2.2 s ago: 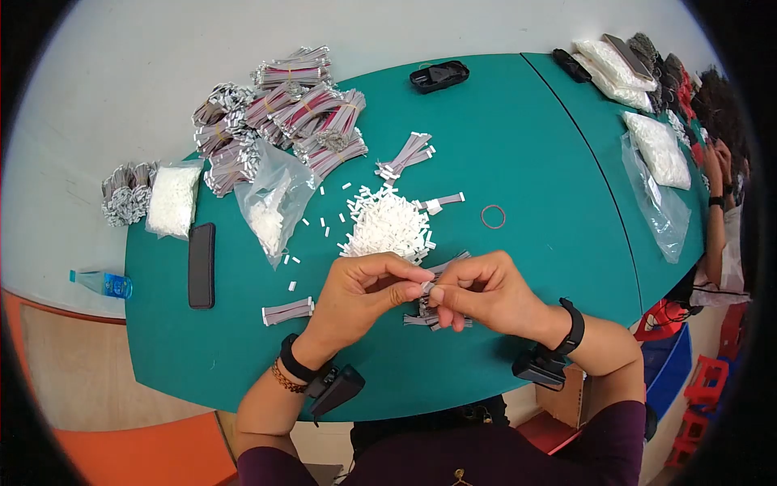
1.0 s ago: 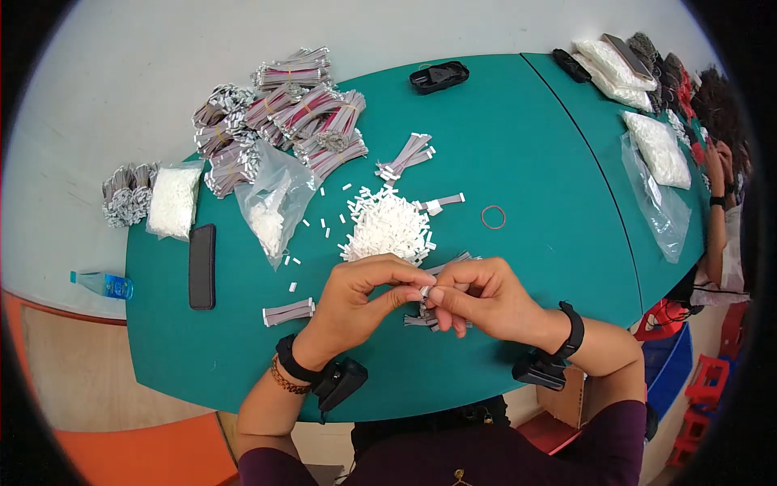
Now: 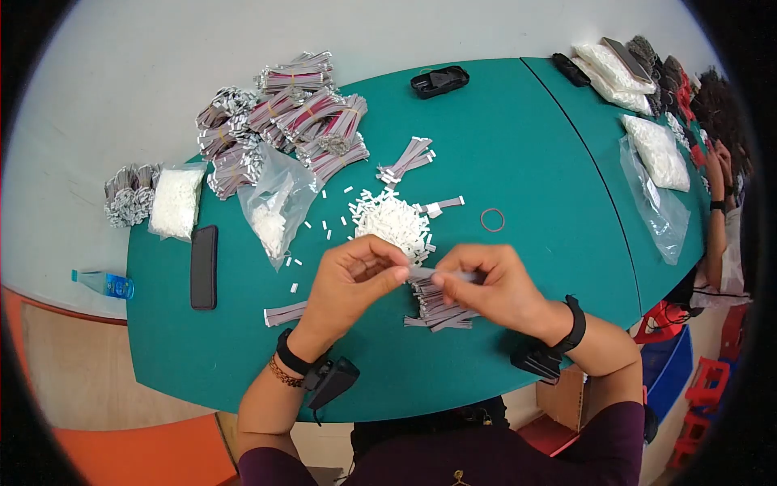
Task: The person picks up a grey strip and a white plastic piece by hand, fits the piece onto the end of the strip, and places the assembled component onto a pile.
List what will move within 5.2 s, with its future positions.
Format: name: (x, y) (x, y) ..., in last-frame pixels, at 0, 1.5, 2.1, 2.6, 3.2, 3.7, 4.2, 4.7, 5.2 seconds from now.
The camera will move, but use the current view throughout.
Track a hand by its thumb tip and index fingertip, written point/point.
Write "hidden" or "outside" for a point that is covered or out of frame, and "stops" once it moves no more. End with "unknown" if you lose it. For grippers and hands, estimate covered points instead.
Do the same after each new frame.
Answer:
grey ribbon cable strip: (444, 277) (441, 305) (443, 309) (443, 310) (443, 310) (447, 320) (443, 315) (431, 281) (433, 279)
left hand: (406, 275)/(404, 264) (420, 281)/(422, 277) (423, 284)/(426, 278) (424, 283)/(429, 281) (423, 285)/(428, 277) (423, 286)/(427, 282) (424, 284)/(429, 280) (392, 254)/(396, 247) (394, 270)/(396, 260)
right hand: (439, 279)/(441, 283) (437, 284)/(427, 291) (435, 290)/(426, 298) (435, 293)/(427, 299) (436, 291)/(428, 299) (431, 295)/(423, 305) (434, 291)/(426, 306) (438, 285)/(431, 298) unknown

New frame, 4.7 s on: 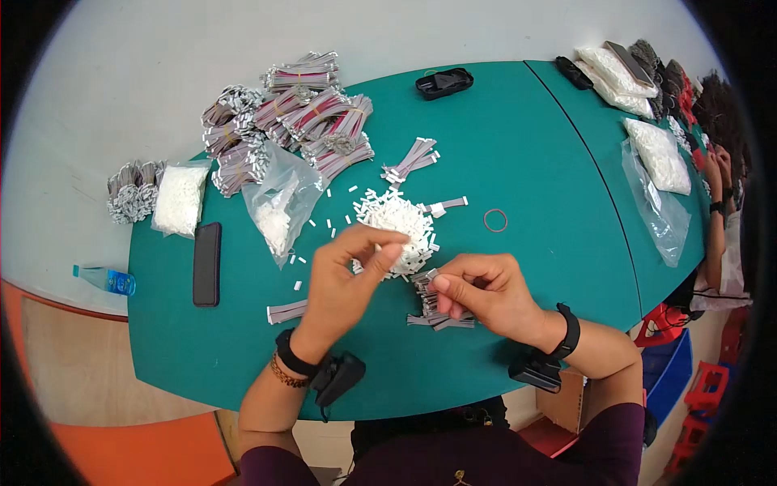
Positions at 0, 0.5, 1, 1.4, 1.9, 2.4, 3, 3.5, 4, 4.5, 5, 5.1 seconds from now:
small white plastic connector: hidden (400, 263) (419, 263) (426, 269) (431, 274) (422, 270) (427, 277) (427, 279) (428, 278) (430, 280) stops
left hand: (397, 252)/(401, 245) (398, 268)/(400, 258) (412, 269)/(410, 259) (420, 279)/(417, 265) (424, 286)/(426, 271) (414, 273)/(423, 261) (417, 278)/(427, 268) (417, 279)/(433, 270) (417, 278)/(433, 270) (417, 282)/(433, 271) (427, 285)/(433, 273) (427, 286)/(433, 272)

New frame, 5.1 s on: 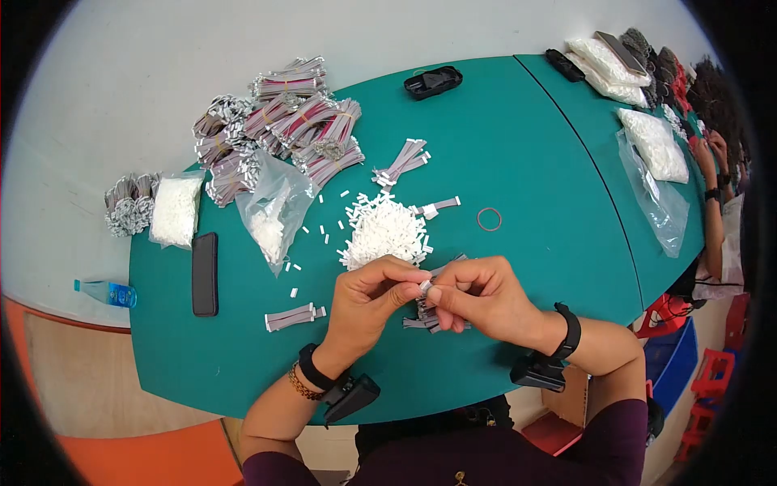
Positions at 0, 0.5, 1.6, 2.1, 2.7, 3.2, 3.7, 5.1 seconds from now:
grey ribbon cable strip: (431, 289) (434, 297) (447, 312) (456, 322) (432, 288) (428, 291) (426, 295) (423, 297)
left hand: (419, 290)/(424, 276) (420, 297)/(426, 282) (412, 298)/(425, 284) (418, 302)/(431, 288) (410, 277)/(430, 266) (417, 276)/(410, 285) (418, 282)/(411, 299) (419, 279)/(412, 301)

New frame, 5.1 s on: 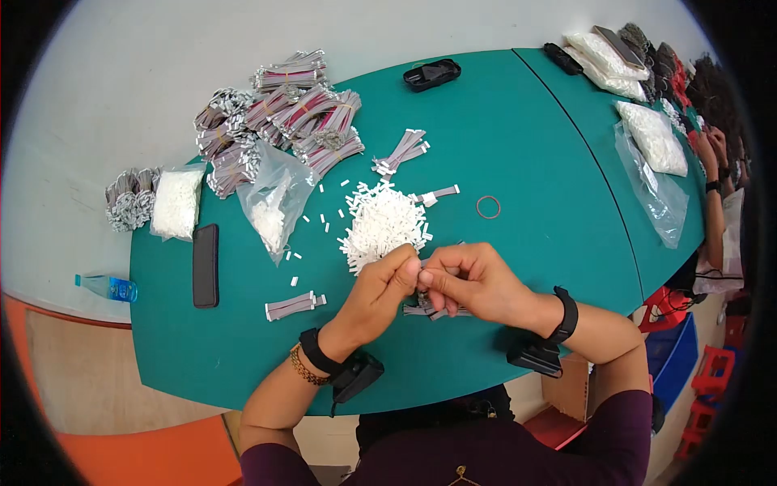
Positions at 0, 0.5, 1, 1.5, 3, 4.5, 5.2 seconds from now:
grey ribbon cable strip: (422, 279) (419, 292) (401, 332) (384, 327) (282, 304) stops
grey ribbon cable strip: hidden hidden hidden hidden (437, 271) (430, 289) (428, 289)
left hand: (419, 262)/(412, 286) (405, 268)/(389, 289) (378, 311)/(380, 333) (342, 316)/(339, 334) (416, 275)/(414, 259) (413, 273)/(418, 270) (410, 269)/(419, 265)
right hand: (426, 275)/(430, 295) (425, 299)/(428, 319) (413, 338)/(417, 352) (435, 288)/(438, 288) (438, 258)/(439, 264) (429, 278)/(421, 287) unknown

